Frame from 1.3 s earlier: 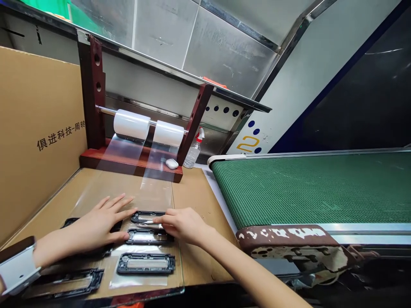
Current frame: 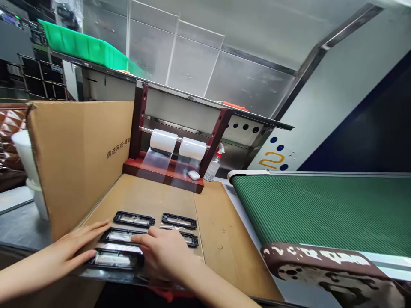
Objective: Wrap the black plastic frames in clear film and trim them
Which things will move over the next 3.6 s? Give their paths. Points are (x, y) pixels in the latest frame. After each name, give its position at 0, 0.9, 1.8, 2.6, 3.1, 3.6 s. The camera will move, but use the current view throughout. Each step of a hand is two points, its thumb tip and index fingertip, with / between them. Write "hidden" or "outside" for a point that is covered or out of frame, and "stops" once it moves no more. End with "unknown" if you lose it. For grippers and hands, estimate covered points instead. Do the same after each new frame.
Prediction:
white utility knife: (128, 248) (135, 250) (120, 224) (157, 228) (220, 229) (226, 249)
left hand: (97, 249)/(110, 226) (97, 251)/(111, 227) (108, 227)/(119, 213) (107, 227)/(117, 212) unknown
right hand: (144, 249)/(134, 240) (158, 250)/(147, 246) (132, 225)/(124, 220) (172, 228)/(163, 228) (229, 246)/(219, 228) (179, 279)/(184, 265)

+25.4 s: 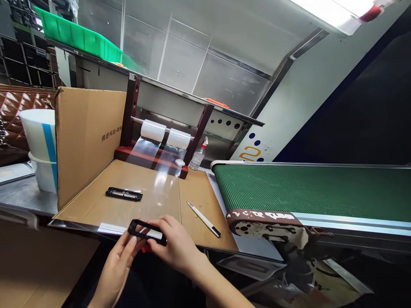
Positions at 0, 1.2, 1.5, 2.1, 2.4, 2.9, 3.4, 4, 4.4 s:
black plastic frame: (148, 233) (147, 232) (146, 233) (144, 235) (142, 236) (144, 235) (162, 233) (156, 232) hidden
left hand: (135, 233)/(139, 220) (126, 232)/(131, 225) (125, 235)/(130, 227) (124, 238)/(128, 228) (136, 247)/(142, 237) (136, 236)/(137, 228) (136, 247)/(141, 239) (122, 266)/(131, 260) (93, 240)/(101, 234)
right hand: (150, 242)/(147, 223) (150, 239)/(147, 222) (150, 240)/(145, 224) (147, 243)/(142, 227) (144, 246)/(141, 228) (145, 243)/(140, 227) (167, 241)/(158, 225) (139, 207)/(137, 194) (134, 204)/(132, 192)

